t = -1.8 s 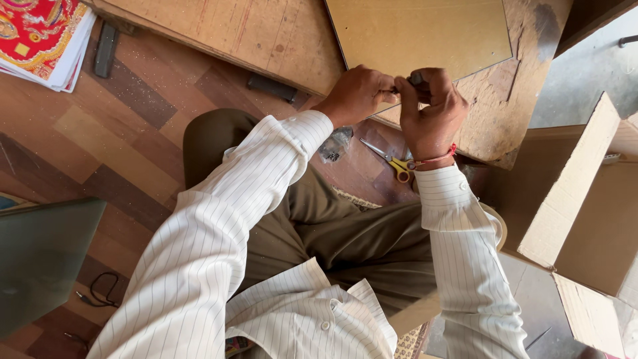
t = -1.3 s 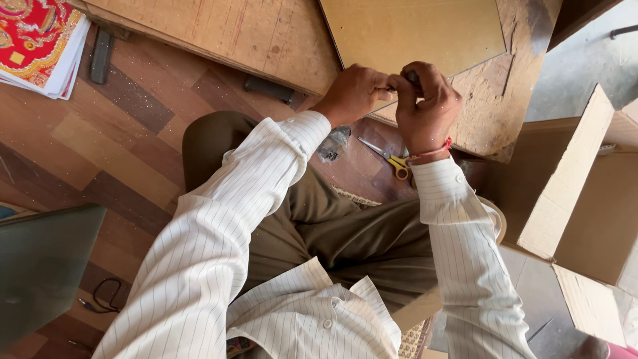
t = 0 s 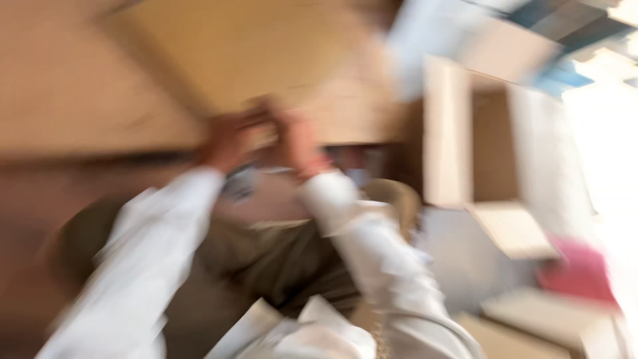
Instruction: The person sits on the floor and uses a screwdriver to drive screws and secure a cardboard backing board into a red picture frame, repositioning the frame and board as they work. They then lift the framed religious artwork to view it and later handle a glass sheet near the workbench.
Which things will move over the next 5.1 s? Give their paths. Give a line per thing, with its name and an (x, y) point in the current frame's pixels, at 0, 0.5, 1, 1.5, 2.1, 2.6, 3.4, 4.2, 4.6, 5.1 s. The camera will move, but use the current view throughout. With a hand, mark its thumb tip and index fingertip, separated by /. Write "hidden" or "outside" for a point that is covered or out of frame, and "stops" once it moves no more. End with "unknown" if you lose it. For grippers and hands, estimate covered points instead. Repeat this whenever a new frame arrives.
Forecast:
red picture frame with brown backing board: (244, 48) (244, 48) (244, 48) (244, 48) (244, 48) (244, 48) (264, 72) (260, 54) (267, 65) (279, 102)
black-handled screwdriver: hidden hidden (257, 109) (250, 111) (243, 112) (248, 113) (312, 133) (297, 134) (345, 105) (347, 117)
left hand: (273, 135)/(268, 121) (235, 119)/(235, 127) (241, 124)/(235, 131) (240, 125)/(234, 133) (261, 130)/(250, 121) (248, 130)/(239, 118) (241, 152)/(244, 146) (163, 7)/outside (188, 82)/(175, 70) (230, 140)/(233, 135)
right hand: (252, 152)/(251, 103) (242, 123)/(247, 82) (241, 111)/(255, 108) (238, 126)/(240, 89) (232, 120)/(247, 106) (237, 117)/(253, 109) (303, 125)/(302, 127) (286, 135)/(285, 123) (332, 113)/(328, 100) (328, 121)/(330, 120)

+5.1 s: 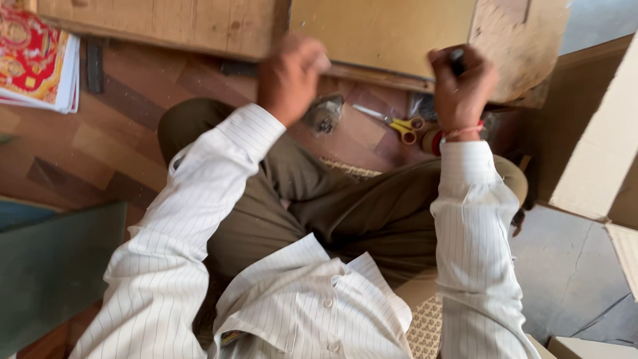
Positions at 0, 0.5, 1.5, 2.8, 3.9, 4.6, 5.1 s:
black-handled screwdriver: (456, 61) (351, 145) (367, 105) (399, 61) (404, 74) (399, 66) (408, 61)
small metal screw: hidden hidden (346, 103) (381, 55) (387, 67) (380, 55) (380, 53)
left hand: (312, 65)/(316, 60) (322, 122)/(322, 124) (343, 108)/(339, 102) (360, 51)/(362, 56) (359, 53)/(364, 52) (366, 48)/(366, 51) (365, 50)/(367, 52)
right hand: (429, 62)/(433, 61) (353, 149)/(356, 145) (352, 106)/(354, 99) (397, 56)/(388, 49) (404, 69)/(395, 59) (395, 63)/(388, 49) (392, 59)/(390, 51)

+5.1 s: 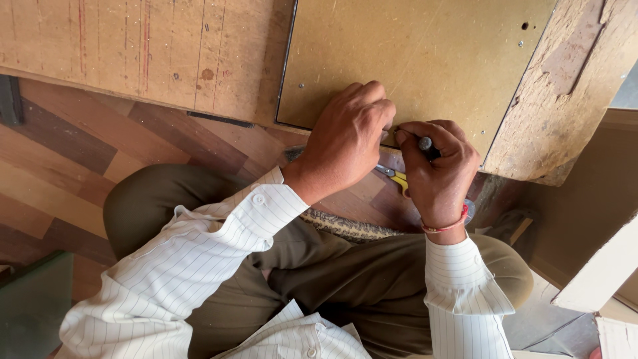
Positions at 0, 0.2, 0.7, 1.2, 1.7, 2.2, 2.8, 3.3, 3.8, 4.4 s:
black-handled screwdriver: (427, 146) (428, 145) (437, 139) (473, 173) (447, 186) (424, 179) (424, 178) (435, 176) (438, 179) (416, 159)
left hand: (374, 124)/(376, 129) (377, 120)/(379, 128) (378, 118)/(380, 126) (386, 125)/(380, 132) (392, 123)/(382, 128) (392, 118)/(382, 127) (384, 113)/(381, 126) stops
right hand: (406, 137)/(405, 128) (406, 135)/(404, 129) (408, 136)/(412, 123) (461, 166)/(506, 141) (440, 180)/(493, 174) (426, 177)/(452, 178) (423, 176)/(443, 177) (432, 165)/(468, 162) (420, 169)/(443, 179) (429, 186)/(413, 145)

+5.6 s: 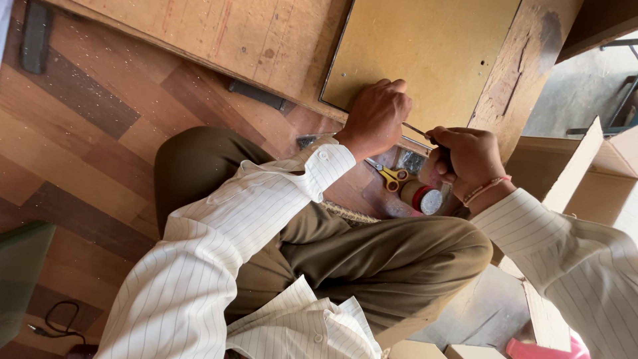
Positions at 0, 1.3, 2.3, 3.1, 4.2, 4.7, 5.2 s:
black-handled screwdriver: (437, 144) (422, 132) (426, 127) (424, 127) (423, 124) (445, 133) (419, 124)
left hand: (391, 112)/(391, 120) (398, 118)/(394, 127) (395, 111)/(404, 114) (391, 110)/(400, 114) (396, 110)/(399, 113) (404, 119)/(399, 125) (395, 108)/(402, 111)
right hand: (437, 128)/(429, 137) (423, 145)/(425, 136) (428, 126)/(429, 127) (431, 128)/(427, 128) (424, 131)/(424, 125) (433, 116)/(430, 120) (442, 145)/(422, 126)

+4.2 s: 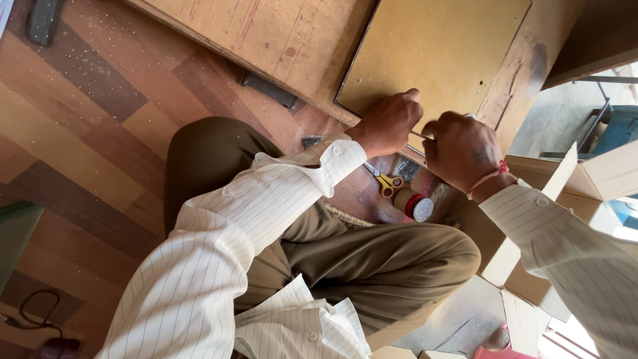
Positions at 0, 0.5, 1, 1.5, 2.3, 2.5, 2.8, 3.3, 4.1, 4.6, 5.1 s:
red picture frame with brown backing board: (433, 60) (433, 60) (433, 60) (433, 60) (433, 60) (433, 60) (433, 60) (433, 60) (433, 60) (433, 60) (471, 63)
black-handled screwdriver: (426, 138) (444, 147) (423, 137) (432, 140) (430, 139) (427, 138) (425, 138) (428, 141) (425, 138) (421, 154) (337, 197)
left hand: (400, 122)/(403, 125) (408, 131)/(403, 136) (400, 120)/(407, 123) (406, 126)/(405, 131) (406, 125)/(404, 130) (406, 129)/(405, 134) (403, 127)/(403, 131) (402, 124)/(402, 129) (403, 122)/(403, 126) (398, 121)/(398, 127) (375, 27)/(376, 11)
right hand: (426, 144)/(427, 139) (435, 130)/(431, 134) (442, 158)/(425, 139) (430, 135)/(431, 125) (429, 139)/(429, 136) (428, 150)/(427, 138) (433, 154)/(427, 143) (426, 137)/(423, 136) (426, 137)/(425, 142) (429, 159)/(423, 161) (349, 193)/(347, 185)

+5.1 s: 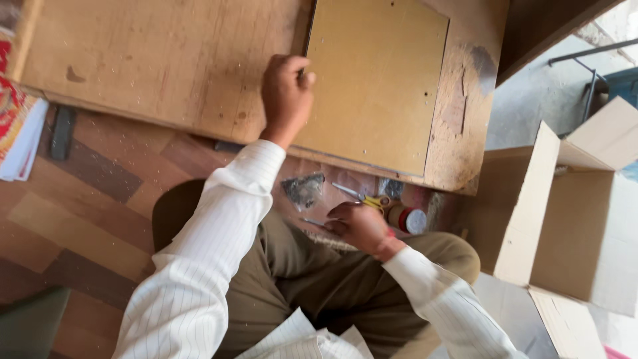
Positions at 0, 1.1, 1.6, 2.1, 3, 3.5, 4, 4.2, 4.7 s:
red picture frame with brown backing board: (371, 82) (540, 228) (472, 336) (447, 305) (448, 283) outside outside outside (416, 346)
left hand: (313, 74)/(309, 63) (365, 78)/(378, 24) (333, 145)/(353, 140) unknown
right hand: (337, 221)/(333, 214) (524, 166)/(540, 163) (513, 226)/(526, 213) (516, 253)/(494, 221) (389, 275)/(381, 257) outside/(309, 330) (279, 306)/(310, 207) (315, 248)/(380, 158) (396, 234)/(423, 212)

